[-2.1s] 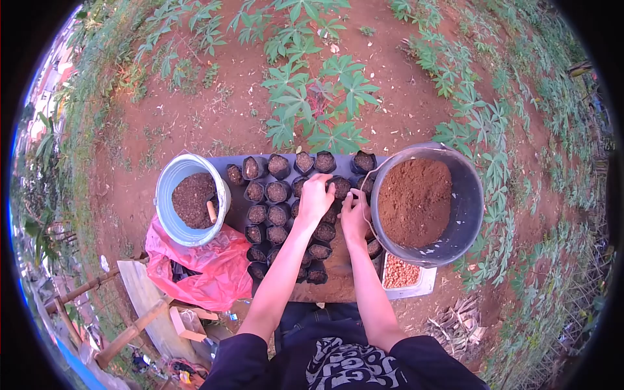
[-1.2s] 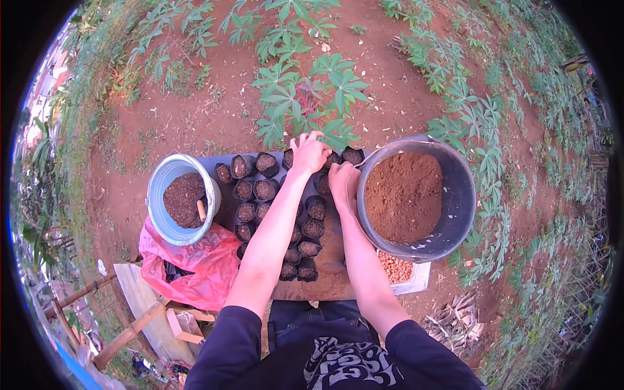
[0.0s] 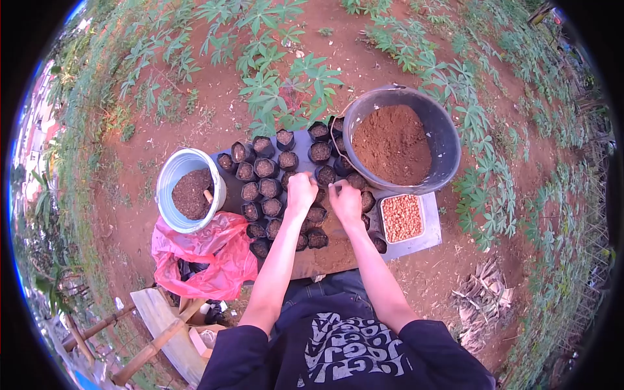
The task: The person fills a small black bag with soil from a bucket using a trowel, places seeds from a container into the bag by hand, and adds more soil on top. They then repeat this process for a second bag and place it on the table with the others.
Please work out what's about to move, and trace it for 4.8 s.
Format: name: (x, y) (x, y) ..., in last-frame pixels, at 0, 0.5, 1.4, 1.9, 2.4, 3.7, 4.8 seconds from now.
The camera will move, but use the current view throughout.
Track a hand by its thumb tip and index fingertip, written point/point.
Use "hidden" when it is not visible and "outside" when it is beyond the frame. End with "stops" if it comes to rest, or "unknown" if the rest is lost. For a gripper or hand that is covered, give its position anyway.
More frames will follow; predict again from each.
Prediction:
soil-filled black bag: (317, 194) (330, 192) (337, 191) stops
soil-filled black bag: (316, 214) (316, 214) (329, 211) (342, 212) stops
soil-filled black bag: (317, 238) (317, 238) (317, 238) (317, 238) (334, 231) (345, 229) (345, 229)
small black bag: (377, 244) (377, 244) (377, 244) (377, 244) (377, 244) (361, 244) (365, 244)
left hand: (311, 178)/(310, 174) (320, 188)/(317, 191) (317, 205)/(318, 207) (325, 220)/(323, 217) (325, 225)/(324, 226) (307, 249)/(300, 245) (337, 237)/(336, 235)
right hand: (332, 184)/(337, 187) (340, 192)/(344, 196) (338, 211)/(341, 212) (344, 215)/(348, 213) (346, 231)/(349, 230) (375, 245)/(372, 240) (378, 248)/(376, 243)

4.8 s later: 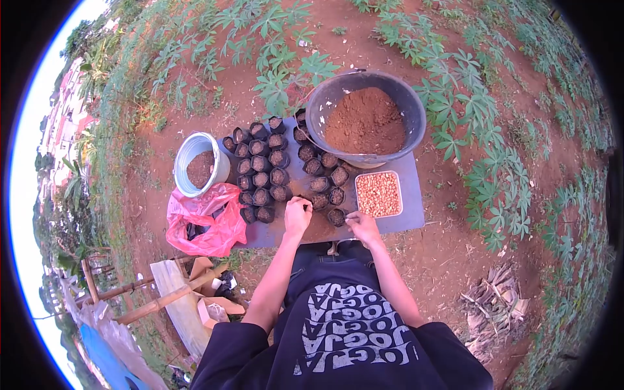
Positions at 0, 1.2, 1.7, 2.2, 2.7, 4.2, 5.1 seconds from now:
soil-filled black bag: (276, 125) (276, 125) (276, 125) (276, 125) (276, 125) (277, 120) (290, 118)
soil-filled black bag: (278, 158) (278, 158) (278, 158) (278, 158) (290, 152) stops
left hand: (309, 206)/(308, 204) (281, 180)/(280, 173) (275, 168)/(276, 155) (285, 163)/(284, 157) (293, 152)/(293, 152) (282, 123)/(278, 120) (261, 131)/(259, 129)
right hand: (348, 220)/(349, 216) (335, 219)/(336, 217) (327, 227)/(328, 226) (324, 209)/(323, 208) (330, 205)/(329, 204) (335, 208)/(334, 207) (328, 205)/(328, 204)

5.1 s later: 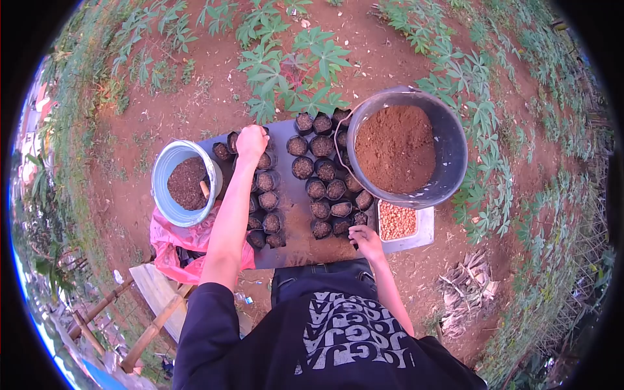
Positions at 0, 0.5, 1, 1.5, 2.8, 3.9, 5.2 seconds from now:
soil-filled black bag: (234, 141) (234, 141) (234, 141) (234, 141) (262, 125) stops
soil-filled black bag: (259, 134) (284, 122) stops
soil-filled black bag: (265, 160) (266, 160) (267, 160) (280, 156) (274, 150) stops
left hand: (267, 138)/(263, 136) (290, 126)/(290, 122) (274, 162)/(271, 159) (281, 153)/(279, 152) (263, 129)/(266, 123) (273, 159)/(266, 155) (255, 212)/(254, 206)
right hand: (352, 233)/(350, 229) (354, 236)/(352, 232) (348, 237)/(345, 233) (351, 248)/(349, 244) (342, 258)/(342, 253) (338, 250)/(337, 245) (337, 239)/(335, 235)

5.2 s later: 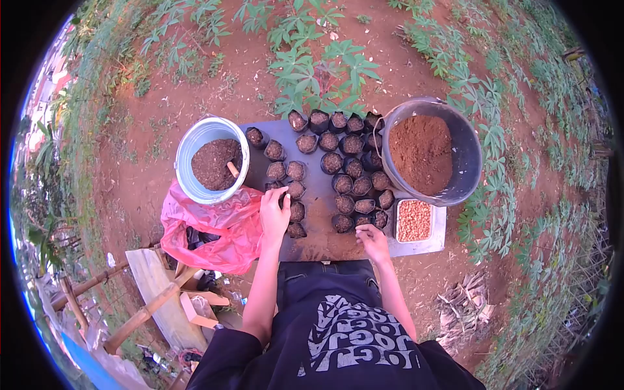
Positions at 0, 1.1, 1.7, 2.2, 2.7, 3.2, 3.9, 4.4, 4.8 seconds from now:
soil-filled black bag: (295, 171) (295, 171) (295, 171) (296, 170) (296, 169) (296, 167) (299, 167) (310, 160) (310, 160)
left hand: (286, 196)/(285, 189) (314, 150)/(316, 136) (319, 143)/(319, 132) (319, 141)/(317, 137) (320, 150)/(320, 136) (300, 162)/(293, 155) (306, 175)/(304, 172) (317, 168)/(317, 161) (302, 199)/(300, 194)
right hand: (359, 233)/(357, 230) (334, 163)/(340, 152) (339, 163)/(349, 151) (341, 163)/(351, 152) (341, 163)/(350, 152) (339, 201)/(341, 193) (326, 208)/(334, 195) (327, 229)/(331, 218) (331, 225)/(335, 215)

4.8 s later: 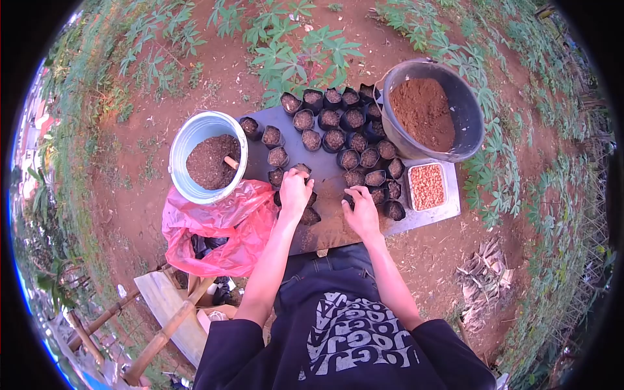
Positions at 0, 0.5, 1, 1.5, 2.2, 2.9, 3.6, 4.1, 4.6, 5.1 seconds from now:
soil-filled black bag: (300, 173) (325, 157) stops
soil-filled black bag: (283, 198) (283, 198) (283, 198) (283, 198) (283, 198) (283, 198) (283, 198) (283, 198) (285, 198) (314, 184)
soil-filled black bag: hidden hidden (307, 195) (322, 186) (338, 181) stops
soil-filled black bag: hidden (287, 215) (287, 215) (287, 215) (287, 215) (287, 215) (288, 216) (316, 206) stops
soil-filled black bag: (310, 216) (310, 216) (310, 216) (310, 216) (311, 214) (337, 202) stops
left hand: (309, 181)/(306, 176) (333, 166)/(332, 164) (310, 193)/(306, 182) (315, 177)/(316, 173) (309, 209)/(314, 205) (331, 202)/(327, 200) (284, 221)/(279, 212) (312, 217)/(306, 208) (281, 200)/(278, 195) (303, 188)/(301, 180)
right hand: (345, 202)/(348, 191) (350, 210)/(351, 200) (341, 208)/(342, 200) (330, 191)/(335, 195) (345, 218)/(351, 211) (341, 211)/(344, 218) (293, 224)/(304, 224) (325, 208)/(333, 210) (293, 195)/(303, 195) (324, 187)/(331, 187)

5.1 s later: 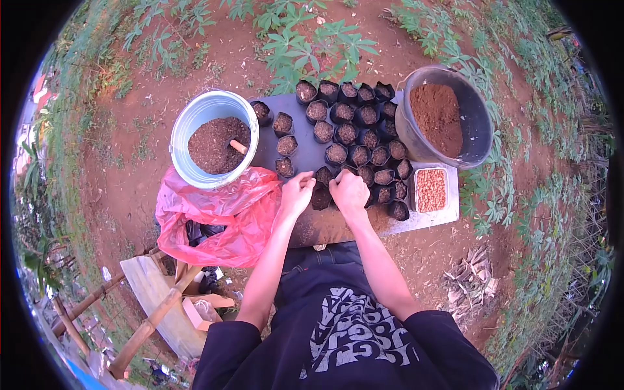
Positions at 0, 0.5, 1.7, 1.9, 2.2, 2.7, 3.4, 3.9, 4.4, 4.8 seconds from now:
soil-filled black bag: (259, 111) (259, 111) (259, 111) (259, 111) (259, 111) (261, 107) (286, 93) stops
soil-filled black bag: (283, 124) (283, 124) (283, 124) (285, 122) (297, 111) stops
soil-filled black bag: (287, 145) (287, 145) (304, 134) stops
soil-filled black bag: (285, 167) (289, 164) hidden hidden hidden hidden (317, 155) stops
small black bag: (398, 210) (398, 210) (398, 210) (398, 210) (398, 210) (398, 210) (398, 210) (399, 211) (397, 216) (363, 203)
left hand: (312, 180)/(310, 171) (283, 166)/(279, 163) (279, 138)/(276, 137) (276, 131)/(275, 127) (285, 122)/(287, 116) (273, 114)/(251, 110) (291, 139)/(282, 131) (329, 196)/(316, 188) (331, 213)/(322, 205) (323, 216)/(325, 211)
right hand: (334, 181)/(340, 182) (296, 164)/(304, 165) (307, 133)/(314, 134) (293, 120)/(304, 123) (301, 115)/(307, 118) (311, 124)/(314, 126) (347, 148)/(347, 149) (412, 209)/(416, 208) (404, 218)/(406, 220) (375, 203)/(381, 213)

